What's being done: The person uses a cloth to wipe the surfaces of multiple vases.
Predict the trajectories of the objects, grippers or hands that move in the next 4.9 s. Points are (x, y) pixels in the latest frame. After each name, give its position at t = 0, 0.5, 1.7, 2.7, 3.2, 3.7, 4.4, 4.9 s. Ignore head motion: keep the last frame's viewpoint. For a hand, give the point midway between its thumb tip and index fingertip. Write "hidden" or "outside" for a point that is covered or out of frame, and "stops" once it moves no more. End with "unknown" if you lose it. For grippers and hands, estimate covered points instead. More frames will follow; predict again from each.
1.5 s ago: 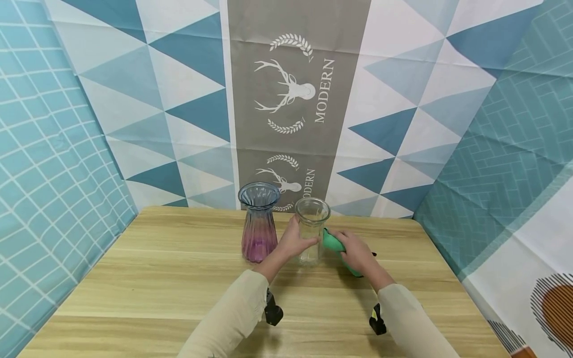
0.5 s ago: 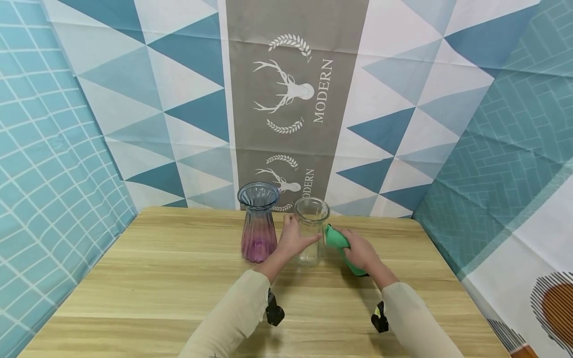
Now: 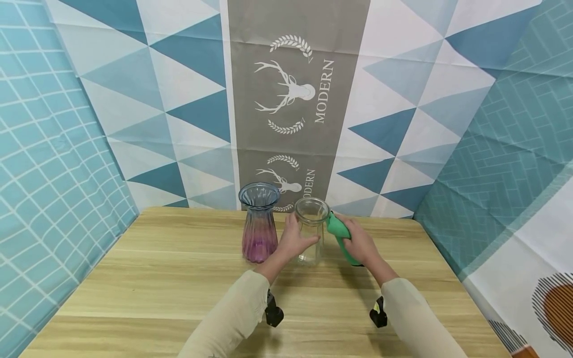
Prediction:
green cloth with black trim: (342, 238) (338, 239) (341, 252) (337, 238) (337, 243) (340, 249) (340, 255) (342, 250)
right hand: (336, 227) (331, 226) (332, 248) (331, 224) (329, 230) (329, 239) (329, 251) (332, 243)

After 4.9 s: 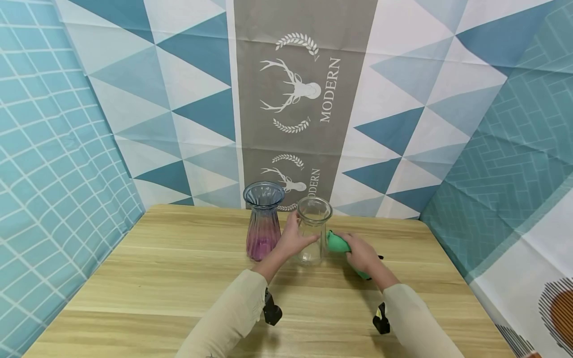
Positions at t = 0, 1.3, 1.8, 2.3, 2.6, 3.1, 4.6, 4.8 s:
right hand: (337, 243) (334, 231) (333, 240) (333, 248) (334, 251) (337, 248) (333, 234) (333, 239)

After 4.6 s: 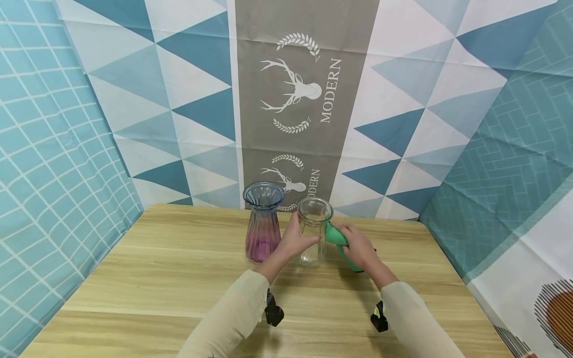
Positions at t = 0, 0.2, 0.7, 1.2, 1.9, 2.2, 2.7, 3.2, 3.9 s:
green cloth with black trim: (342, 245) (343, 247) (346, 253) (347, 245) (350, 240) (352, 248) (352, 256) (351, 256) hidden
right hand: (333, 235) (333, 239) (334, 249) (338, 236) (342, 235) (344, 243) (339, 250) (330, 251) unknown

